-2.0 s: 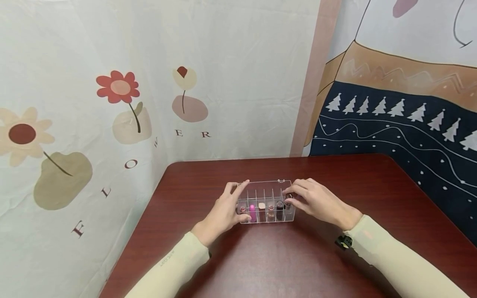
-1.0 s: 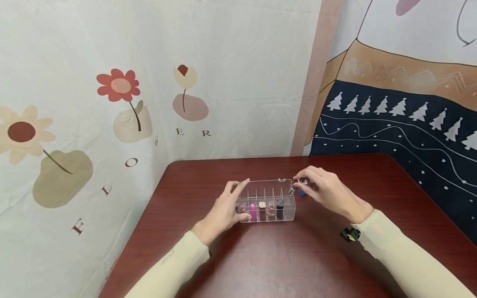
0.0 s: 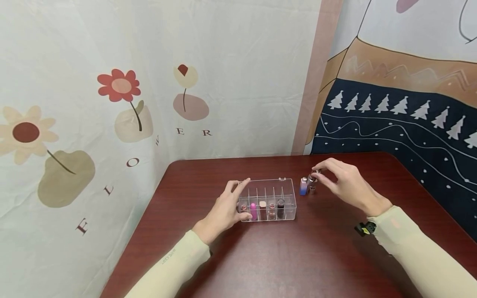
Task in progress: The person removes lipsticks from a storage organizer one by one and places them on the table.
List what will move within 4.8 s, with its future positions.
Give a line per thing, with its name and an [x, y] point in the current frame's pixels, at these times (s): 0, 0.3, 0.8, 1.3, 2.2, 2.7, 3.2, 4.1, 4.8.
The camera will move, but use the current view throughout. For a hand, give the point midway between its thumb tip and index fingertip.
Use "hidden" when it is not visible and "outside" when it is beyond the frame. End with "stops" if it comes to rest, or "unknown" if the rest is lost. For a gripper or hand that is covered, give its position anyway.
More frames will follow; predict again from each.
clear silver lipstick: [312, 180] [317, 177] [323, 176] [325, 178] [322, 186] stops
right hand: [309, 175] [314, 173] [320, 172] [322, 174] [317, 180] [316, 182] [315, 182] [313, 179] [303, 182]

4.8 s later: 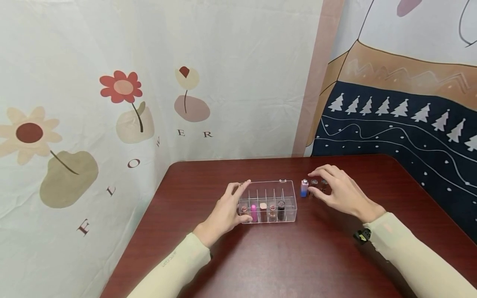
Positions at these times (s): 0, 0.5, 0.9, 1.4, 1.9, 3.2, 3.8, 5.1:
right hand: [304, 184] [295, 189] [289, 193] [280, 200] [275, 203] [274, 207] [275, 207] [276, 199]

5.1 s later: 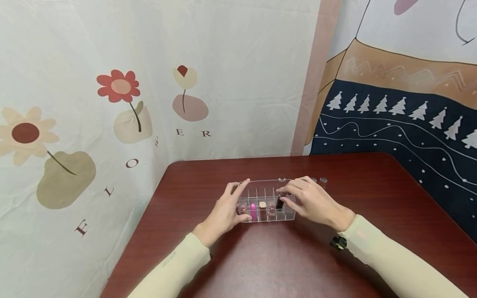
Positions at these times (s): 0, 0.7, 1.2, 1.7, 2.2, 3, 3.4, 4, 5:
black lipstick: [280, 202] [284, 196] [288, 192] [290, 188] [295, 187] [311, 187] [316, 184] [326, 182] [335, 184]
right hand: [275, 198] [278, 189] [286, 189] [288, 184] [292, 183] [308, 182] [313, 180] [323, 176] [330, 177]

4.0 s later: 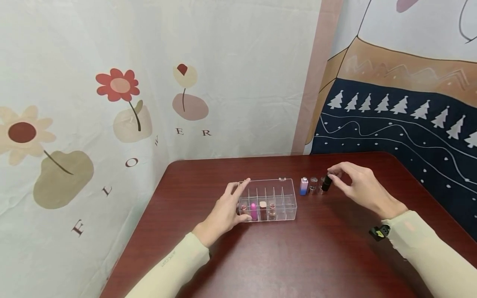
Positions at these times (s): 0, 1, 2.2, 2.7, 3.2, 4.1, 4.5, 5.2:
right hand: [324, 176] [331, 177] [330, 179] [329, 180] [329, 179] [328, 177] [324, 177] [312, 179]

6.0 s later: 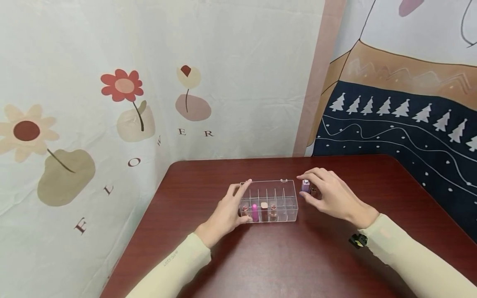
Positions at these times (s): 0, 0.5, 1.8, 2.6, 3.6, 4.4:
clear rose-gold lipstick: [274, 211] [274, 211] [274, 211] [273, 210] [275, 205] [283, 199]
right hand: [294, 187] [280, 195] [264, 207] [264, 207] [267, 203] [278, 195]

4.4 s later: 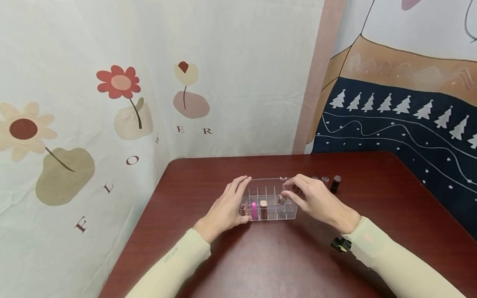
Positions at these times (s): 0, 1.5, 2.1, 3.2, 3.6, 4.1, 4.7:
clear rose-gold lipstick: [282, 198] [305, 187] [310, 191] [307, 196] [307, 196] [307, 197] hidden
right hand: [278, 193] [303, 183] [305, 187] [300, 191] [299, 191] [301, 190] [284, 191]

